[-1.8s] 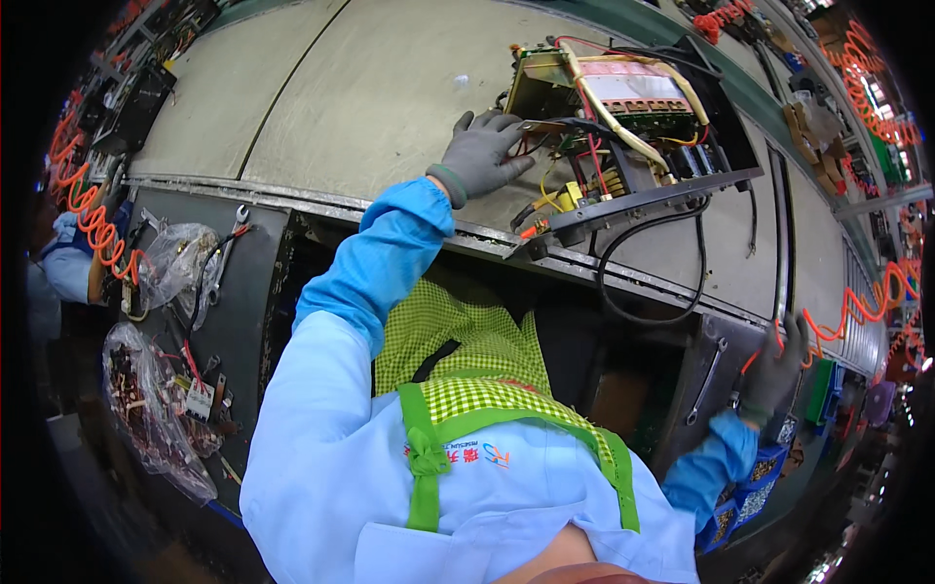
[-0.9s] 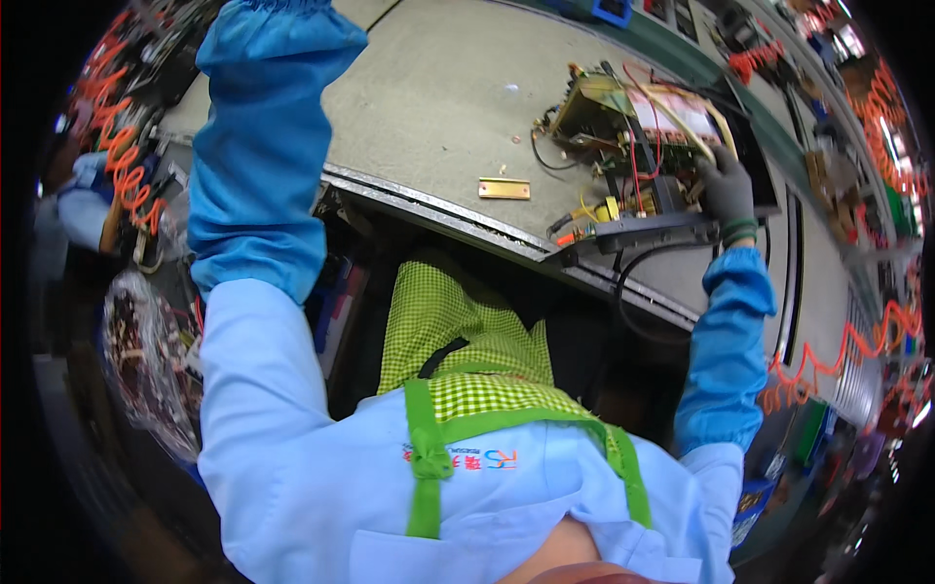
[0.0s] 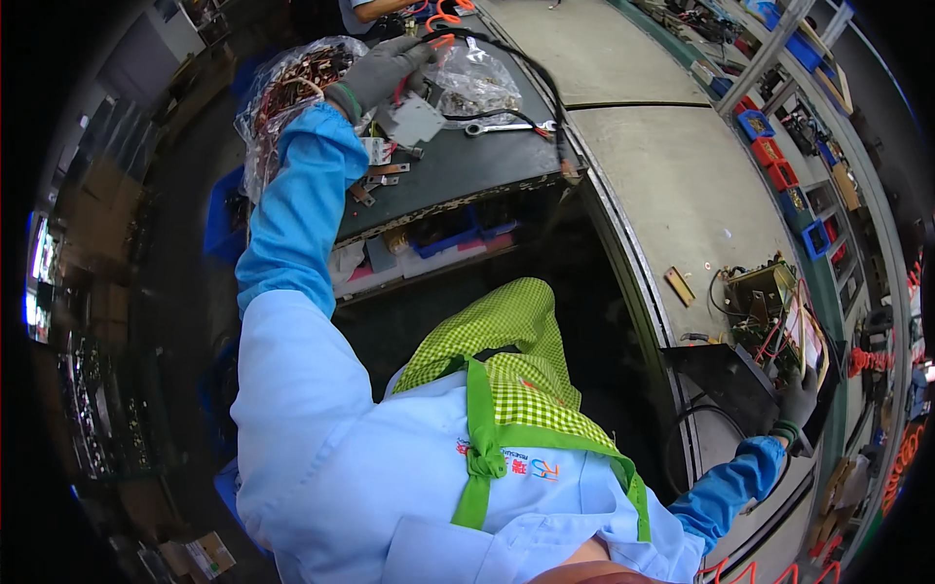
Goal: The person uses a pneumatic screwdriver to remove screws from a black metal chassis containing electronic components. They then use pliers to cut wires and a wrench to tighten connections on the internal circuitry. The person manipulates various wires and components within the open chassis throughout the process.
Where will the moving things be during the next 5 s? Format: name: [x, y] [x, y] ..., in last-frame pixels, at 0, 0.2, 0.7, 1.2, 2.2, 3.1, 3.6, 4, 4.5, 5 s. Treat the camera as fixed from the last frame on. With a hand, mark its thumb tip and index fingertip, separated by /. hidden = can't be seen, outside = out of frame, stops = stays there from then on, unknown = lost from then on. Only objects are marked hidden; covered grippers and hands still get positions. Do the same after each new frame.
black metal chassis with electronics: [760, 343] [759, 344] [767, 343] [779, 356] [769, 348] [769, 348] [769, 348] [777, 359] [773, 375] [781, 401]
grey circuit breaker with black and red wires: [413, 120] [358, 140] [366, 147] [375, 147] stops
gold metal mounting rail: [679, 286] [679, 286] [679, 286] [679, 286] [642, 303] [489, 213] [422, 179] stops
left hand: [424, 49]/[430, 55] [378, 78]/[374, 79] [359, 130]/[347, 113] [601, 211]/[608, 190] [641, 313]/[660, 272] [451, 198]/[446, 163] [543, 240]/[550, 203] [700, 384]/[723, 370] [707, 440]/[731, 416] [813, 347]/[823, 318]
right hand: [796, 371]/[804, 363] [797, 370]/[806, 362] [791, 365]/[801, 359] [794, 377]/[800, 376] [659, 317]/[679, 289] [442, 211]/[447, 198] [769, 454]/[780, 445] [793, 414]/[804, 444] [801, 426]/[820, 423] [789, 451]/[783, 439]

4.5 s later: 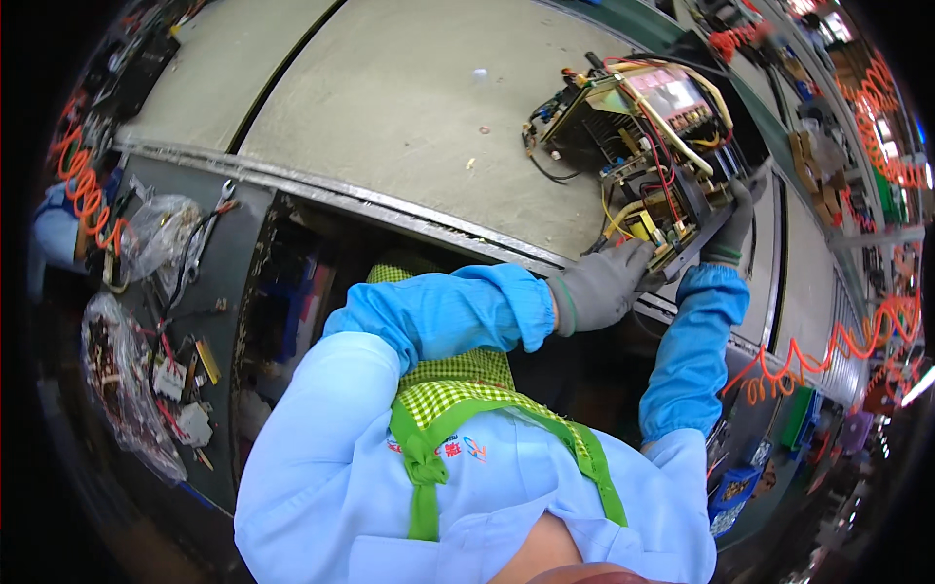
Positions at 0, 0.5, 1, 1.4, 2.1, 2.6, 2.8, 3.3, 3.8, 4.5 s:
black metal chassis with electronics: [654, 161] [686, 184] [672, 167] [655, 164] [597, 106] [646, 183] stops
left hand: [638, 291]/[643, 246] [678, 111]/[661, 64] [665, 106]/[630, 93] [632, 104]/[593, 91] [569, 59]/[552, 56] [692, 349]/[722, 336] [658, 416]/[677, 404] [668, 415]/[676, 401] [681, 385]/[687, 374] [683, 391]/[687, 380]
right hand: [734, 184]/[753, 160] [742, 225]/[724, 211] [695, 257]/[708, 233] [693, 270]/[706, 232] [729, 238]/[746, 229] [711, 453]/[711, 451] [694, 453]/[691, 457] [683, 462]/[690, 458] [683, 490]/[685, 483] [708, 459]/[704, 444]

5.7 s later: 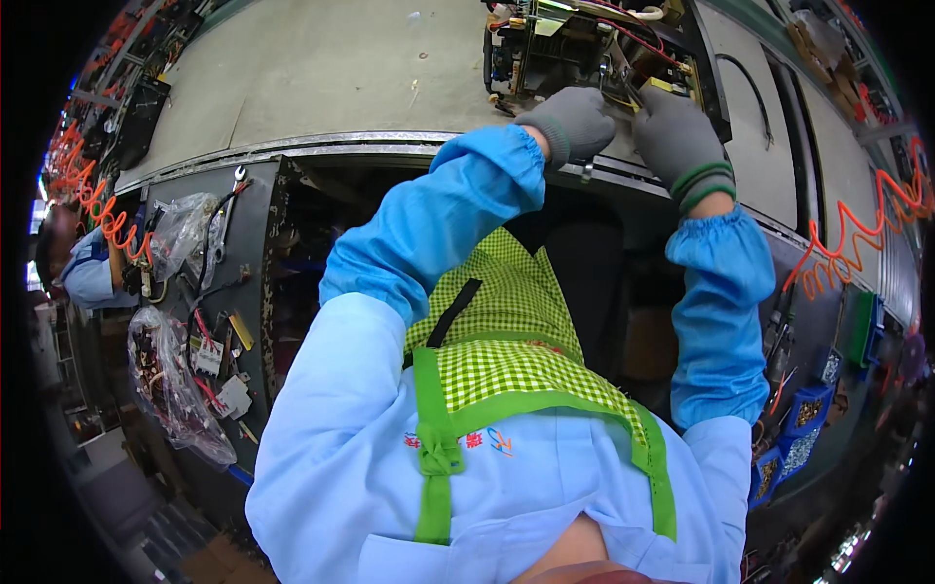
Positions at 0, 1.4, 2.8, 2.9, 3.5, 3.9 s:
large silver combination wrench: [590, 143] [605, 119] [601, 145] [592, 137] [611, 125] [610, 111]
left hand: [609, 126]/[590, 122] [612, 132]/[607, 121] [608, 151]/[597, 125] [603, 143]/[588, 112] [620, 130]/[607, 112] [609, 116]/[613, 112]
right hand: [644, 115]/[644, 106] [623, 154]/[636, 121] [653, 110]/[655, 106] [647, 111]/[653, 111] [648, 115]/[652, 114] [620, 156]/[636, 118]

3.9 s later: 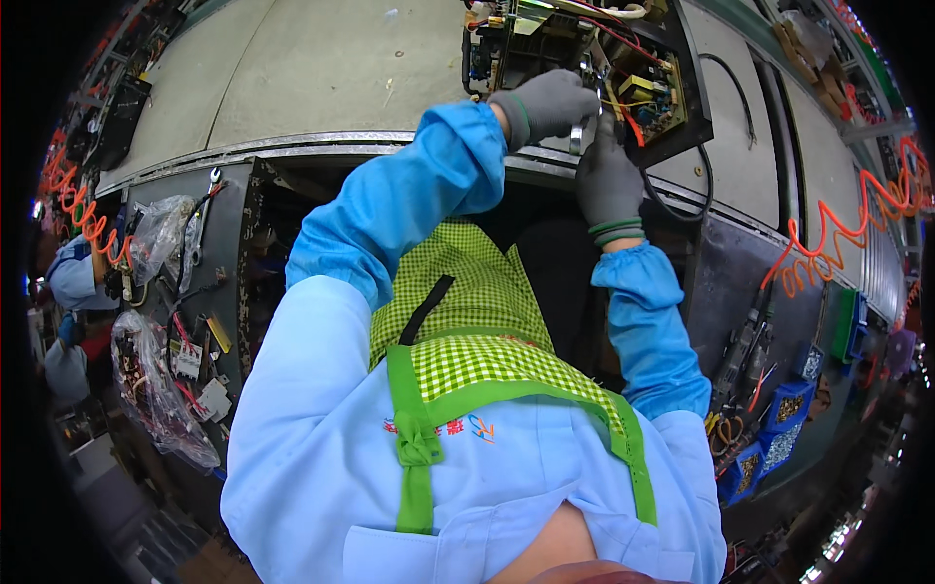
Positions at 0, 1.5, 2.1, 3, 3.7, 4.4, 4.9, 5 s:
large silver combination wrench: [581, 108] [580, 124] [581, 121] [577, 55] [571, 87] [580, 68] [662, 210] [681, 233]
small silver wrench: [605, 99] [610, 92] [618, 94] [596, 104] [629, 109] [675, 190] [699, 246] [703, 257]
left hand: [581, 113]/[586, 109] [585, 142]/[572, 95] [585, 142]/[573, 98] [600, 54]/[600, 59] [563, 114]/[535, 59] [575, 87]/[572, 66] [657, 246]/[668, 231] [678, 284]/[694, 273]
right hand: [592, 154]/[609, 115] [623, 116]/[622, 108] [646, 108]/[643, 100] [578, 160]/[604, 120] [650, 139]/[653, 119] [573, 157]/[575, 150] [646, 268]/[651, 264] [672, 290]/[677, 287]

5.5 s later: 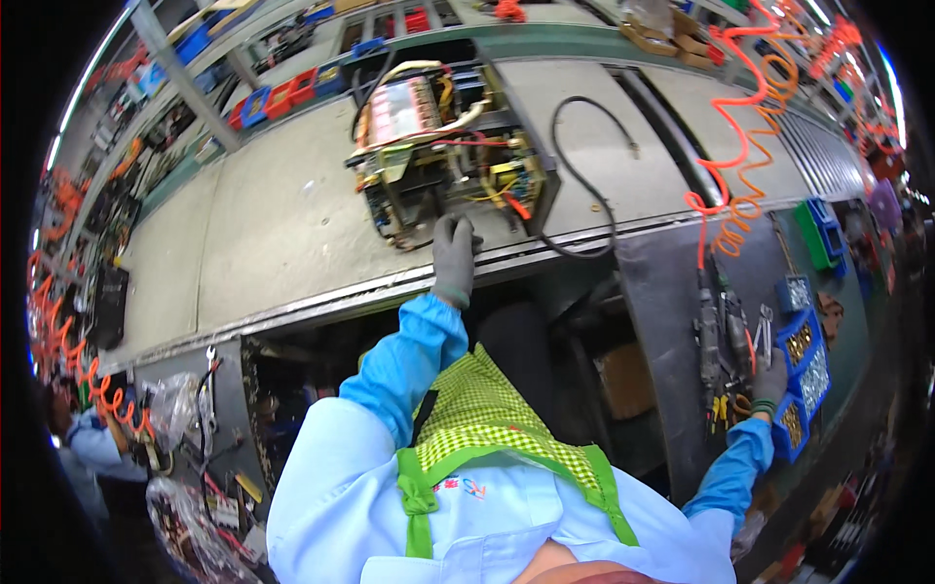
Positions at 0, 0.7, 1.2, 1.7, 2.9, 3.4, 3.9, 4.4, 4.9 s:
left hand: [471, 221]/[469, 214] [454, 185]/[457, 185] [465, 176]/[464, 187] [466, 174]/[469, 185] [472, 174]/[473, 183] [478, 172]/[482, 186] [472, 167]/[476, 180] stops
right hand: [762, 358]/[769, 351] [485, 198]/[474, 195] [483, 176]/[470, 172] [486, 174]/[471, 170] [492, 170]/[470, 176] [493, 171]/[469, 177] [496, 171]/[469, 176] [490, 173]/[469, 182] [490, 168]/[472, 171]

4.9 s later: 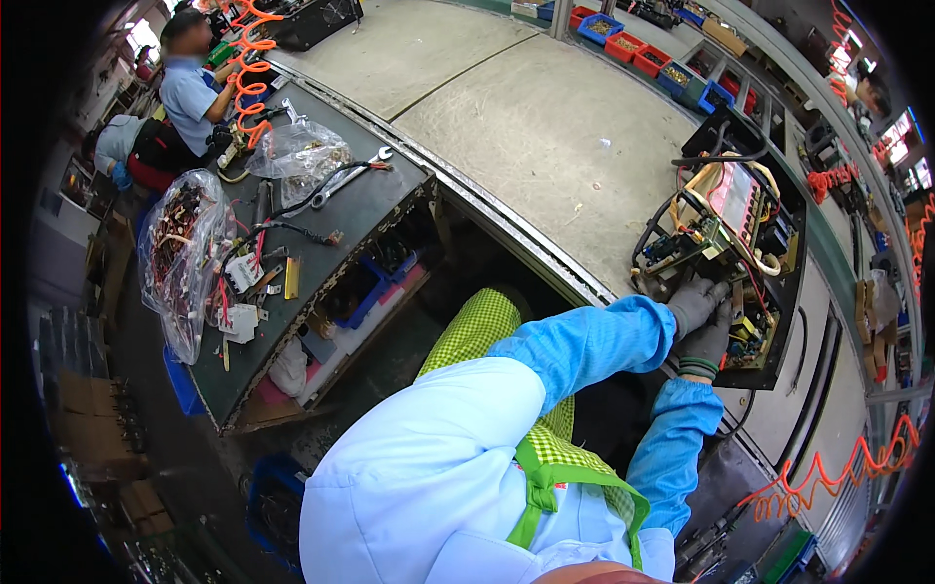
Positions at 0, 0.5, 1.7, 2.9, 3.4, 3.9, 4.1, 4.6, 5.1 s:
left hand: [722, 289]/[714, 293] [726, 287]/[716, 298] [722, 292]/[709, 293] [726, 288]/[709, 295] [728, 284]/[710, 292] [735, 285]/[718, 288] [728, 295]/[718, 292] [718, 295]/[716, 290] [713, 295]/[712, 317]
right hand: [731, 302]/[716, 285] [731, 304]/[715, 284] [723, 299]/[711, 285] [728, 297]/[717, 282] [727, 294]/[710, 280] [728, 298]/[714, 282] [723, 293]/[707, 277] [719, 279]/[704, 265] [716, 310]/[702, 297]

